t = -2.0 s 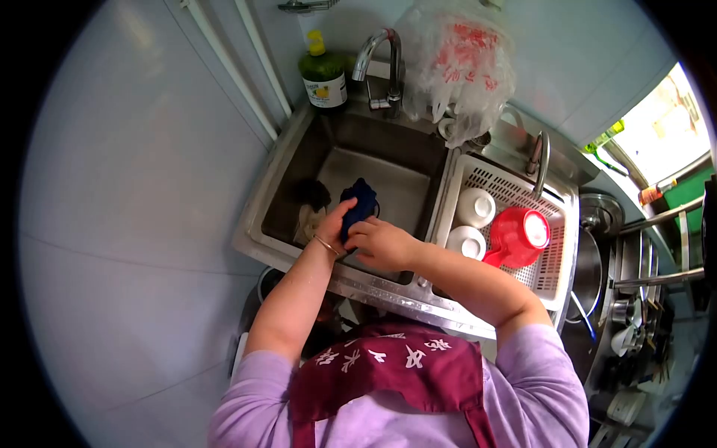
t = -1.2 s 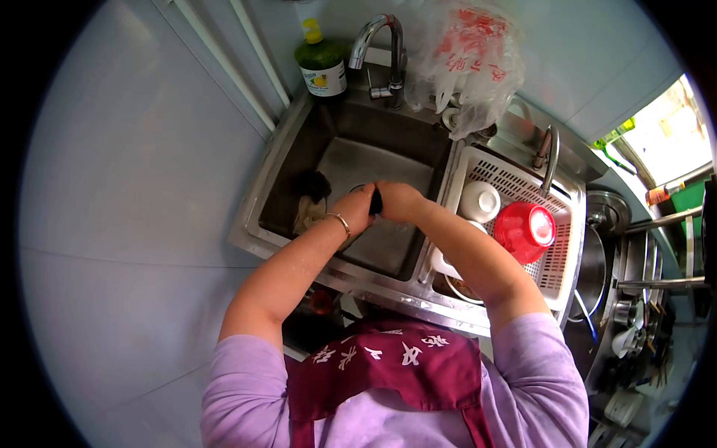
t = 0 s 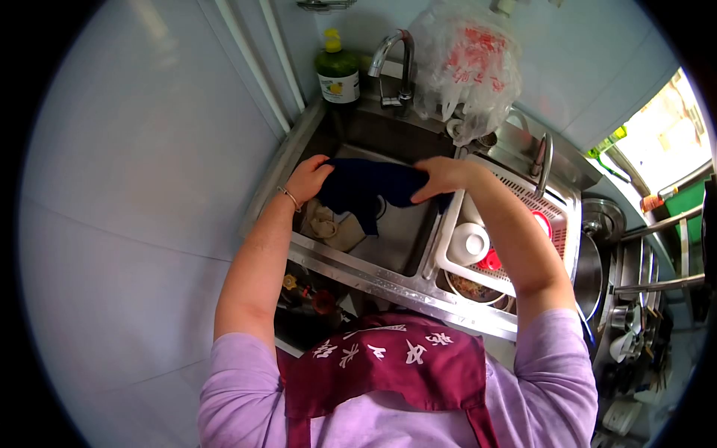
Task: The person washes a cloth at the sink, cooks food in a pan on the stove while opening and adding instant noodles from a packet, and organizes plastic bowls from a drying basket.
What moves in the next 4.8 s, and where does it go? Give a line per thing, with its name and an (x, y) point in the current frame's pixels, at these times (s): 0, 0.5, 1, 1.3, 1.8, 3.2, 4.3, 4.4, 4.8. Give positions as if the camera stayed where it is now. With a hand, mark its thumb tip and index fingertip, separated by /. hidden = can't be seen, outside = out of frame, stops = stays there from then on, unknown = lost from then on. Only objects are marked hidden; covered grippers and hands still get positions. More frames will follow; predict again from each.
dark blue cloth: (370, 188) (362, 179) (377, 157) (368, 179) (343, 200) (352, 190) (349, 191) (354, 188) (366, 179)
left hand: (331, 167)/(335, 164) (333, 171)/(338, 182) (354, 204)/(353, 199) (343, 189)/(343, 189) (342, 203)/(335, 201) (321, 195)/(326, 184) (344, 179)/(354, 180) (344, 178)/(354, 179) (356, 180)/(365, 184)
right hand: (418, 187)/(410, 171) (387, 156)/(378, 140) (398, 91)/(390, 93) (371, 134)/(381, 122) (329, 28)/(338, 33) (395, 189)/(388, 184) (343, 186)/(350, 182) (348, 182)/(356, 183) (362, 175)/(366, 182)

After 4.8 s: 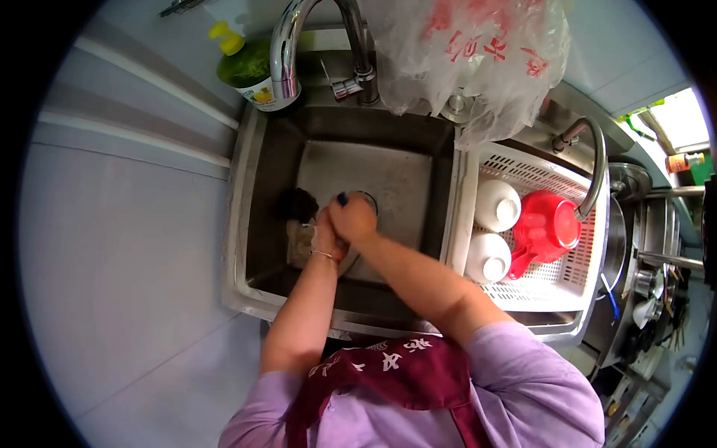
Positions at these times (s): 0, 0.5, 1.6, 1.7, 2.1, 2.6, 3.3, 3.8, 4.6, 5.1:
dark blue cloth: (342, 202) (319, 235) (323, 200) (311, 215) (315, 216) (331, 211) (299, 240) (331, 221) (336, 186) (350, 175)
left hand: (329, 205)/(342, 206) (322, 202)/(334, 205) (279, 204)/(285, 201) (283, 205)/(291, 206) (293, 192)/(306, 199) (299, 174)/(312, 188) (288, 222)/(290, 214) (314, 201)/(322, 202) (306, 164)/(315, 167) (335, 152)/(352, 155)
right hand: (334, 202)/(342, 206) (321, 215)/(330, 207) (352, 200)/(338, 174) (321, 229)/(303, 200) (308, 210)/(314, 209) (326, 175)/(324, 186) (323, 77)/(329, 70) (323, 82)/(325, 78) (353, 190)/(351, 171) (325, 215)/(318, 196)

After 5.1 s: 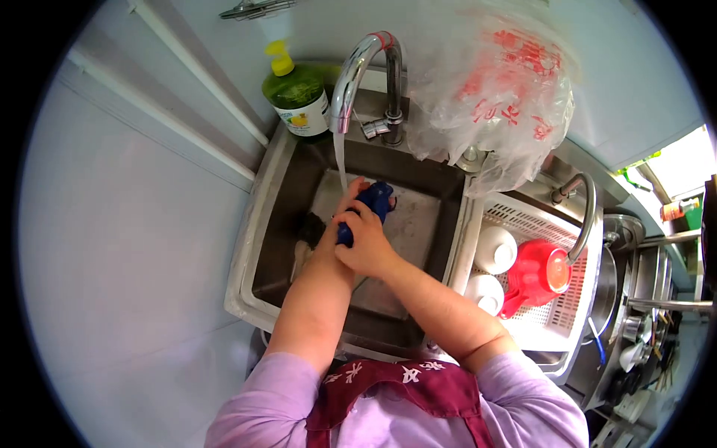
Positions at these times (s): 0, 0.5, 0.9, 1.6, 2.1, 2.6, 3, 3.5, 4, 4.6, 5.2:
dark blue cloth: (369, 207) (353, 217) (347, 210) (335, 214) (351, 224) (350, 214) (345, 217) (334, 205) (342, 223) (346, 223) (326, 221)
left hand: (357, 184)/(371, 189) (342, 188)/(359, 193) (347, 223)/(342, 208) (294, 203)/(307, 203) (336, 204)/(347, 203) (331, 200)/(340, 208) (334, 199)/(345, 201) (316, 175)/(324, 177) (328, 203)/(352, 206) (335, 199)/(345, 201) (312, 202)/(321, 200)
right hand: (343, 240)/(340, 221) (344, 184)/(354, 184) (335, 194)/(346, 181) (359, 209)/(353, 199) (351, 210)/(356, 207) (347, 200)/(354, 203) (344, 192)/(345, 203) (342, 225)/(338, 208) (324, 242)/(316, 233) (345, 197)/(349, 198) (332, 225)/(326, 205)

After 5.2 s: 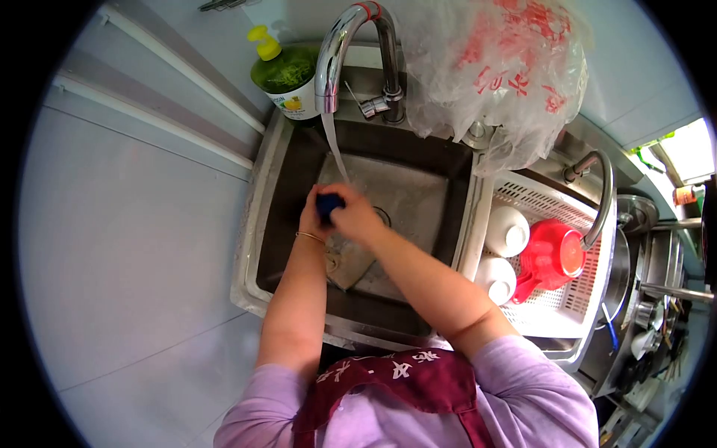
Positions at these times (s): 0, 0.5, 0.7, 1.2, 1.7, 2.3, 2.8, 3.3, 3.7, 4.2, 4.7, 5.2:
dark blue cloth: (328, 206) (353, 217) (336, 203) (350, 206) (345, 194) (348, 199) (336, 196) (351, 227) (331, 235) (352, 263) (379, 267) (336, 290)
left hand: (314, 187)/(323, 184) (338, 192)/(353, 187) (301, 186)/(321, 185) (314, 184)/(325, 183) (332, 194)/(347, 189) (325, 188)/(343, 184) (316, 185)/(348, 183) (349, 226)/(360, 221) (327, 242)/(345, 232) (361, 274)/(362, 253) (364, 259)/(368, 241) (355, 309)/(364, 303)
right hand: (333, 211)/(325, 190) (340, 187)/(350, 183) (354, 185)/(366, 185) (348, 199)/(343, 185) (336, 168)/(341, 153) (325, 166)/(332, 156) (341, 209)/(329, 192) (350, 95)/(356, 92) (355, 187)/(325, 172) (363, 259)/(334, 235) (365, 274)/(360, 245) (365, 282)/(329, 279)

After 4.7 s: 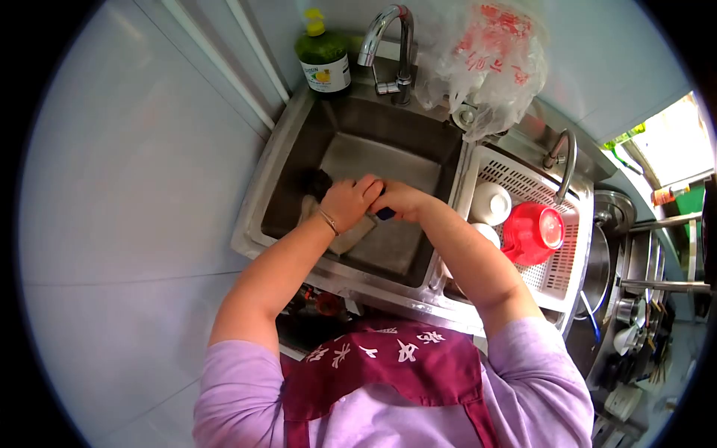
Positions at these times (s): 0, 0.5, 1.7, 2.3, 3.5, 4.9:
dark blue cloth: (382, 208) (350, 204) (361, 183) (376, 247) (531, 382) (586, 423)
left hand: (369, 203)/(375, 184) (365, 223)/(372, 221) (353, 200)/(348, 179) (338, 230)/(346, 205) (509, 384)/(515, 378) (587, 418)/(596, 409)
right hand: (370, 209)/(367, 191) (375, 202)/(348, 188) (367, 203)/(373, 165) (406, 254)/(410, 225) (546, 374)/(548, 362) (593, 427)/(593, 422)

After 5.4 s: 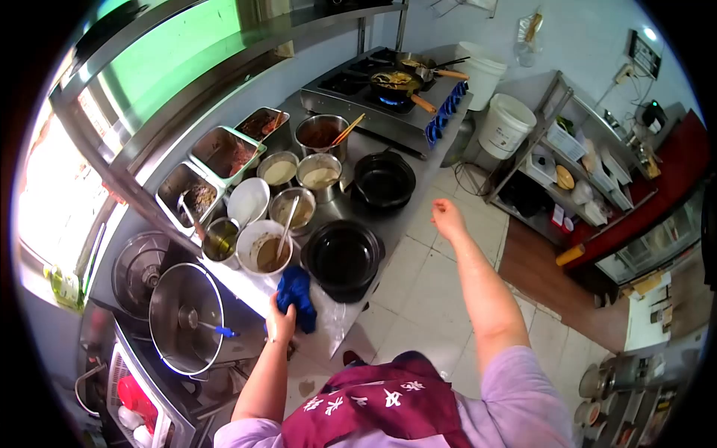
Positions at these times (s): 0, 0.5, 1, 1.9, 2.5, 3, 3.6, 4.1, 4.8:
pair of black chopsticks: (389, 141) (389, 141) (363, 125) (459, 132) (451, 83) (456, 75) (448, 68) (439, 64) (436, 63)
left hand: (292, 307)/(277, 293) (290, 308)/(265, 296) (310, 336)/(298, 333) (467, 132)/(467, 125) (426, 86)/(424, 84) (367, 72)/(364, 74) (355, 73)/(350, 80) (372, 47)/(365, 49) (440, 60)/(433, 56)
right hand: (433, 208)/(432, 204) (368, 141)/(365, 142) (380, 156)/(373, 156) (454, 152)/(445, 144) (458, 77)/(458, 77) (462, 69)/(462, 69) (450, 60)/(450, 61) (440, 59)/(441, 61) (433, 66)/(431, 62)

